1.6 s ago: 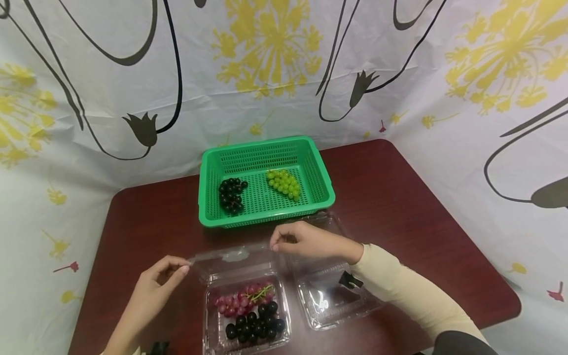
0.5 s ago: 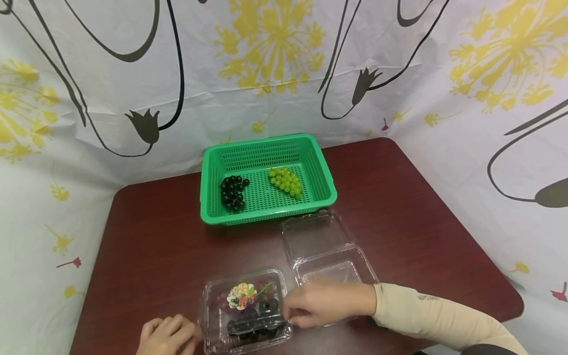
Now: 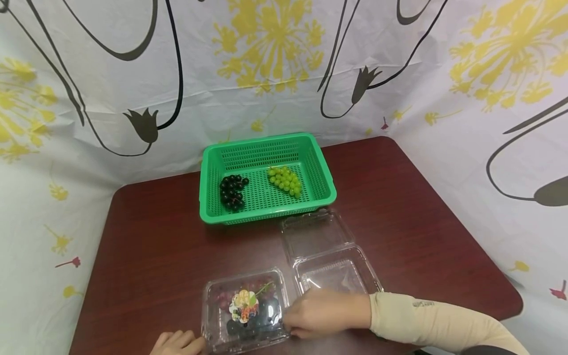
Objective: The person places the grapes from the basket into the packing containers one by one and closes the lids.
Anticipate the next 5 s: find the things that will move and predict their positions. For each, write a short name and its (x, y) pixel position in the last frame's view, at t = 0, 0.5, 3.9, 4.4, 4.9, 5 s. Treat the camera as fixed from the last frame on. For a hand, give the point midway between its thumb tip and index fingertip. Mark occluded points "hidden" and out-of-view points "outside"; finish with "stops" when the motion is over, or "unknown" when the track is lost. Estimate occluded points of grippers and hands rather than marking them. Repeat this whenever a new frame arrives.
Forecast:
right hand: (297, 331) (298, 333) (298, 332) (301, 331) (296, 287) (294, 277)

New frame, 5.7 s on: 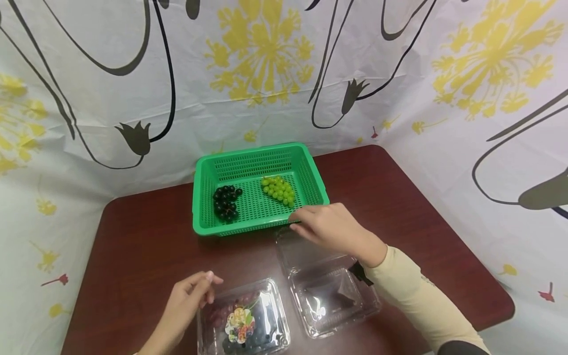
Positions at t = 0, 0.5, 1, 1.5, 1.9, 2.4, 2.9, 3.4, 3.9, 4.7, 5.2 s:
left hand: (222, 278) (203, 255) (200, 245) (204, 240) stops
right hand: (297, 224) (299, 199) (296, 192) (294, 196) (292, 196) (290, 194) (288, 191) (289, 190) (291, 191) (289, 183) (288, 180)

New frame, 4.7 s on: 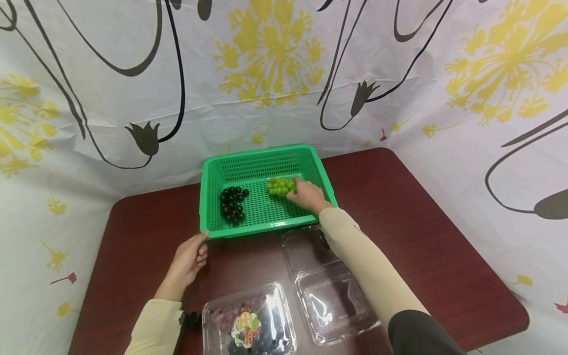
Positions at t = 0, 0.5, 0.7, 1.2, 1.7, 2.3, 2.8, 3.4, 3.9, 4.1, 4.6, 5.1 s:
bunch of green grapes: (282, 187) (284, 185) (284, 183) (285, 177) (289, 173) (294, 171) (306, 185) (328, 217) (334, 245) (334, 258) (334, 270) (332, 279)
right hand: (296, 185) (295, 182) (296, 180) (301, 174) (305, 176) (312, 177) (326, 191) (350, 223) (357, 251) (354, 257) (349, 262) (346, 270)

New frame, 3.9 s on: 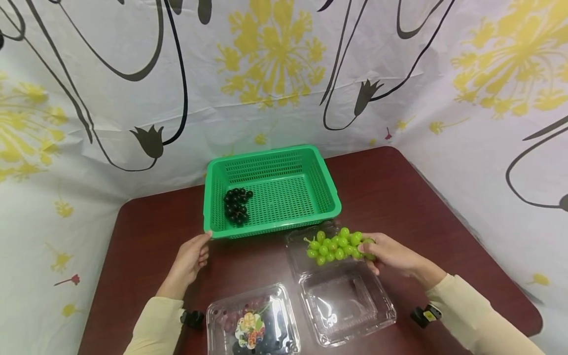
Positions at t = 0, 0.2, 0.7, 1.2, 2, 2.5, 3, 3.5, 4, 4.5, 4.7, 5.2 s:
bunch of green grapes: (337, 247) (338, 259) (338, 271) (336, 281) (337, 284) (337, 287) (338, 287) (336, 290) (343, 315) (336, 320) stops
plain clear clamshell container: (338, 281) (338, 281) (338, 281) (339, 277) (338, 277) (337, 277) (336, 278) (335, 279) (331, 297) stops
right hand: (361, 252) (358, 258) (353, 263) (350, 271) (353, 278) (355, 284) (353, 287) (350, 283) (357, 301) (350, 266) (336, 222) (281, 191)

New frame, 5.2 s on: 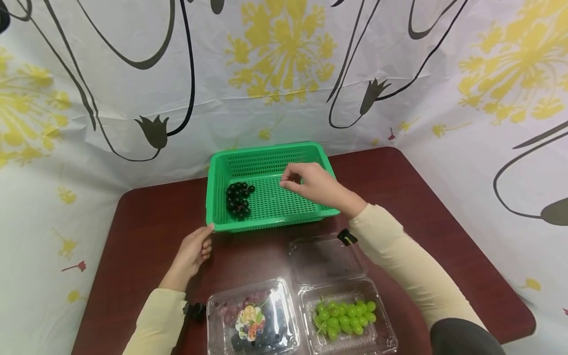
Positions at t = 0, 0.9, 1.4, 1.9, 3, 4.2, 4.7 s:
right hand: (286, 187) (247, 200) (246, 202) (243, 204) (241, 200) (241, 200) (243, 205)

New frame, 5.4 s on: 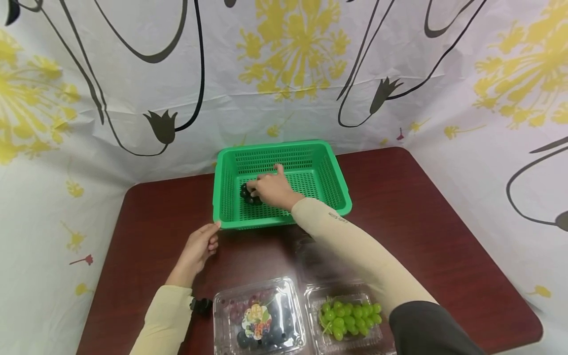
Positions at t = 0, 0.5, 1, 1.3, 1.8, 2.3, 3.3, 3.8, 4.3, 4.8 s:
bunch of black grapes: (250, 194) (267, 189) (280, 179) (291, 171) (321, 190) (350, 219) (370, 309) (355, 322) (357, 325) (360, 333)
right hand: (256, 194) (269, 178) (282, 164) (297, 157) (330, 175) (365, 208) (396, 297) (388, 311) (389, 313) (389, 319)

